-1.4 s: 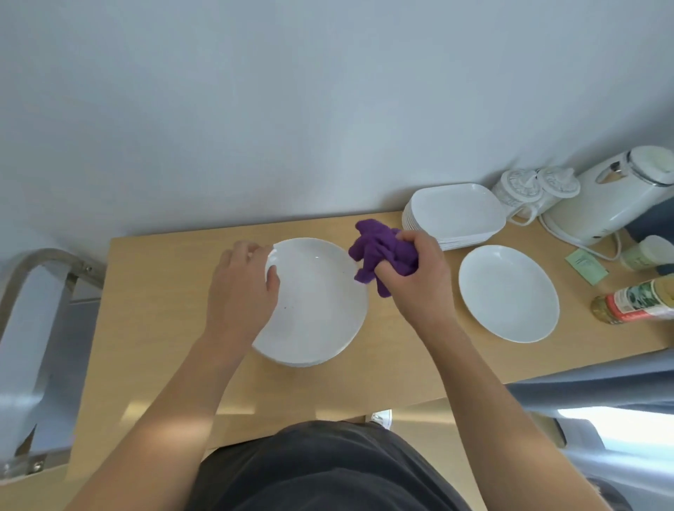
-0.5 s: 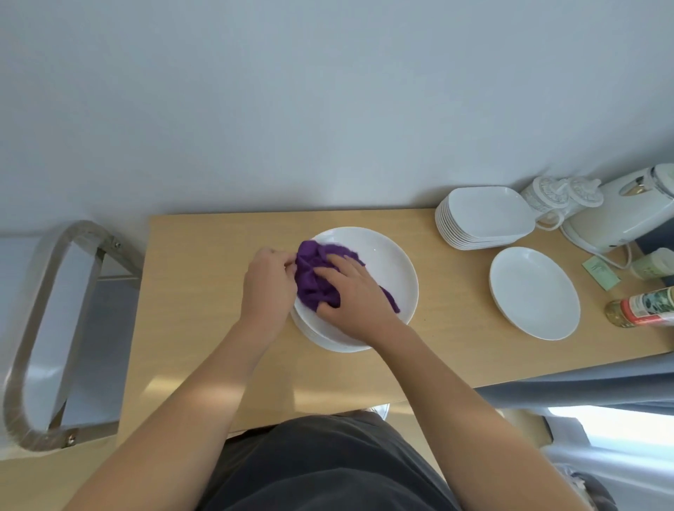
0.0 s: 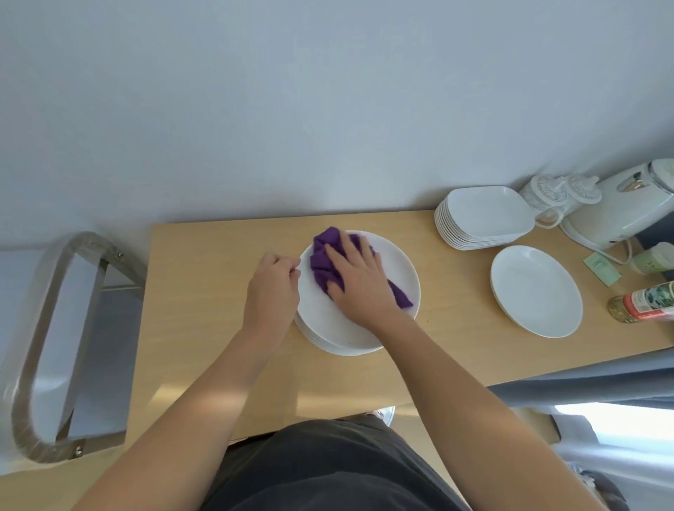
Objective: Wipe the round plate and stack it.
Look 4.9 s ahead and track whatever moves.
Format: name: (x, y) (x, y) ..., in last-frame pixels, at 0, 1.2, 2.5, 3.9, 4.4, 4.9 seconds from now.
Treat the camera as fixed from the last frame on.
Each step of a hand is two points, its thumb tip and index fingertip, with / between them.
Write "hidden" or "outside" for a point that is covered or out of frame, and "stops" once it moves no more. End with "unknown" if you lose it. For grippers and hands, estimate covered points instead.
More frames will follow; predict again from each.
purple cloth: (342, 267) (393, 282) (427, 296) (367, 224) (337, 270) (383, 229)
white round plate: (357, 290) (357, 290) (348, 287) (357, 255) (354, 227) (349, 248)
left hand: (291, 269)/(295, 259) (289, 269)/(299, 261) (403, 330)/(400, 319) (375, 218)/(387, 229) (344, 199)/(349, 216) (345, 216)/(357, 234)
right hand: (331, 281)/(328, 249) (391, 304)/(385, 296) (466, 297)/(462, 306) (397, 237)/(394, 215) (346, 299)/(352, 283) (405, 197)/(391, 208)

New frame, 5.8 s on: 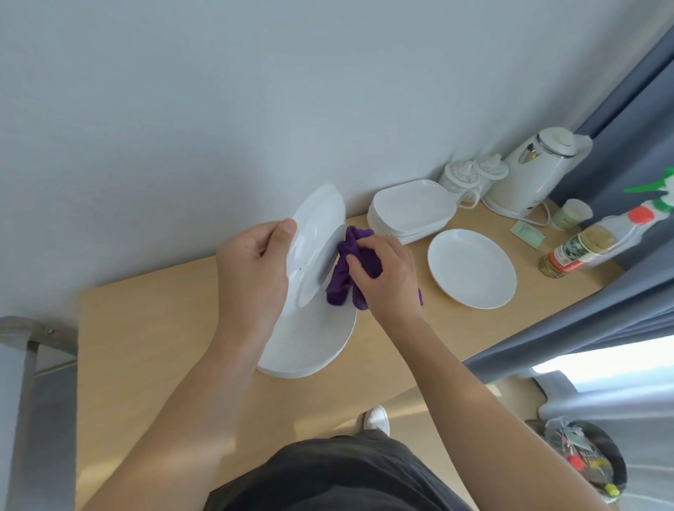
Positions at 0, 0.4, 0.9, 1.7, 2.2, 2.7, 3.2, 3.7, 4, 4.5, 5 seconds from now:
purple cloth: (353, 269) (377, 287) (377, 287) (377, 287) (377, 287) (377, 287) (377, 287) (369, 293) (372, 254) (311, 312) (271, 301)
white round plate: (313, 251) (409, 222) (466, 244) (481, 261) (472, 265) stops
left hand: (286, 222)/(289, 254) (400, 214)/(403, 236) (474, 247)/(470, 245) (449, 258)/(450, 266) (442, 264)/(444, 267) (446, 262)/(433, 258) (387, 250)/(379, 245) (318, 284)/(312, 276) (270, 297)/(266, 289) (221, 316)/(227, 309) (220, 313)/(229, 304)
right hand: (353, 258)/(358, 248) (438, 188)/(418, 205) (511, 231)/(509, 238) (532, 266)/(523, 262) (523, 274)/(513, 272) (513, 270)/(513, 255) (415, 258)/(407, 242) (375, 302)/(375, 286) (370, 265)/(377, 246) (310, 314)/(317, 285) (253, 317)/(258, 286)

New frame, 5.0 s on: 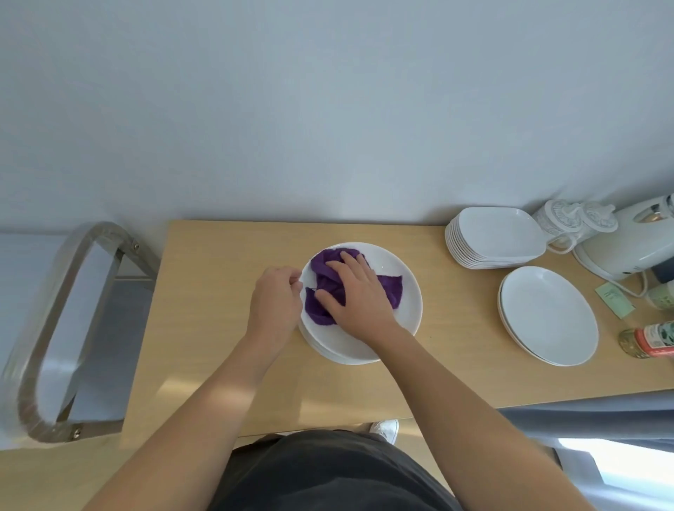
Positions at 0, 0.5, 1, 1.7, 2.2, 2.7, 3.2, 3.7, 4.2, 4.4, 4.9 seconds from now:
purple cloth: (339, 283) (375, 290) (380, 325) (382, 270) (365, 324) (361, 282) (361, 328) (376, 322) (350, 307) (356, 324) (449, 322)
left hand: (292, 280)/(301, 273) (292, 281)/(299, 273) (290, 281)/(301, 275) (289, 281)/(300, 275) (291, 282)/(298, 273) (290, 282)/(302, 274) (291, 281)/(300, 274) (290, 283)/(301, 276) (292, 282)/(300, 273) (292, 282)/(300, 274) (365, 316)/(360, 302)
right hand: (321, 293)/(331, 265) (370, 293)/(365, 269) (384, 334)/(366, 325) (381, 291)/(373, 262) (358, 342)/(342, 333) (365, 287)/(356, 261) (374, 343)/(355, 331) (391, 320)/(373, 306) (350, 333)/(332, 313) (368, 347)/(351, 328) (460, 314)/(455, 297)

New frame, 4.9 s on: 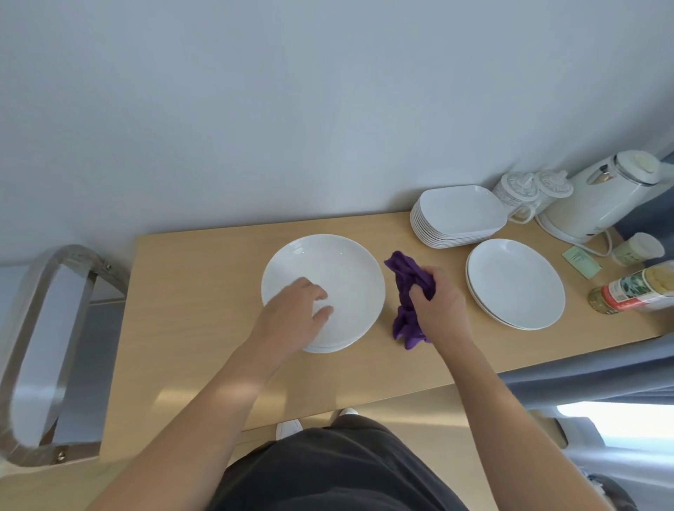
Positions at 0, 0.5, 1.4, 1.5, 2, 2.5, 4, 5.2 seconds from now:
purple cloth: (409, 298) (400, 316) (398, 310) (391, 299) (350, 256) (330, 238) (345, 263) (398, 284)
white round plate: (324, 291) (324, 287) (335, 279) (335, 277) (334, 252) (315, 256) (321, 257) (449, 215)
left hand: (328, 302)/(324, 290) (359, 331)/(355, 322) (364, 313)/(363, 313) (361, 295)/(360, 298) (331, 228)/(346, 233) (314, 218)/(335, 218) (323, 217)/(333, 227) (441, 201)/(450, 219)
right hand: (420, 289)/(413, 274) (413, 291)/(414, 284) (422, 268)/(411, 257) (422, 255)/(398, 247) (368, 218)/(367, 189) (339, 260)/(328, 222) (360, 225)/(354, 192) (462, 250)/(445, 232)

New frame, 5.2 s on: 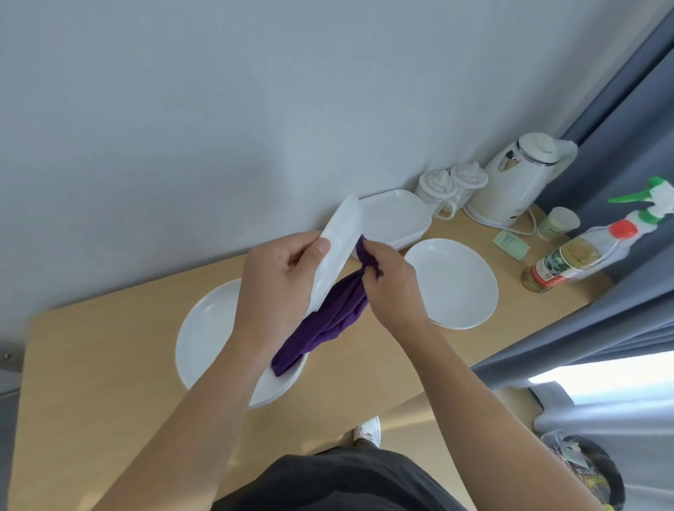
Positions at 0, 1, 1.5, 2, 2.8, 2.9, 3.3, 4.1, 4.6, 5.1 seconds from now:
purple cloth: (326, 314) (312, 327) (312, 327) (312, 327) (312, 327) (312, 327) (342, 315) (335, 274) (269, 313) (258, 326)
white round plate: (333, 253) (469, 257) (461, 265) (456, 278) stops
left hand: (322, 240)/(333, 258) (430, 254)/(419, 244) (414, 262)/(405, 276) (414, 274)/(403, 284) (407, 265)/(393, 266) (387, 268)/(375, 266) (321, 297)/(312, 287) (313, 245)/(319, 228) (221, 305)/(219, 296) (171, 339)/(181, 337)
right hand: (376, 271)/(356, 255) (514, 262)/(516, 263) (508, 272)/(505, 270) (503, 281)/(503, 269) (462, 266)/(462, 247) (433, 270)/(428, 251) (345, 330)/(335, 292) (320, 300)/(331, 249) (275, 319)/(275, 290) (273, 320)/(259, 298)

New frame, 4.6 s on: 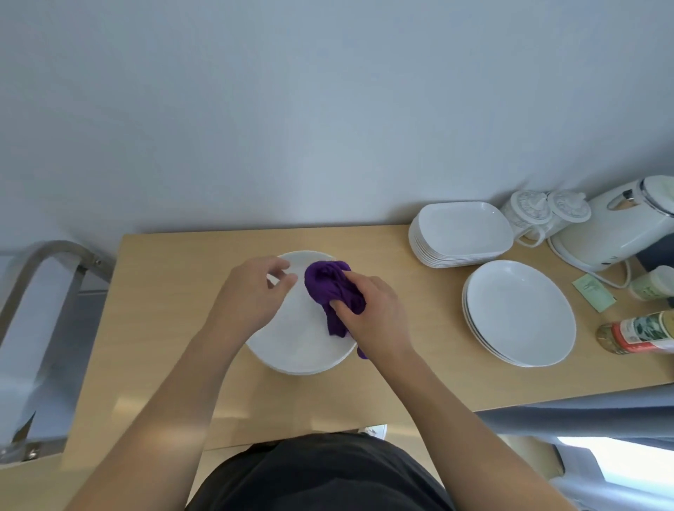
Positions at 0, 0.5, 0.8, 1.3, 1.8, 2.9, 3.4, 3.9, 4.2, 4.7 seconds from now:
purple cloth: (334, 293) (317, 301) (291, 306) (310, 308) (315, 303) (275, 328) (333, 308) (349, 310) (308, 319) (352, 321)
left hand: (292, 273)/(291, 263) (237, 290)/(245, 291) (236, 290)/(242, 298) (233, 292)/(242, 296) (234, 291)/(245, 291) (236, 291)/(247, 289) (236, 290)/(244, 291) (237, 292)/(246, 288) stops
right hand: (336, 300)/(341, 272) (330, 299)/(321, 274) (261, 297)/(271, 264) (325, 302)/(324, 273) (292, 317)/(284, 284) (279, 327)/(255, 307) (338, 329)/(326, 298) (323, 303)/(318, 274) (276, 316)/(257, 300) (362, 324)/(336, 313)

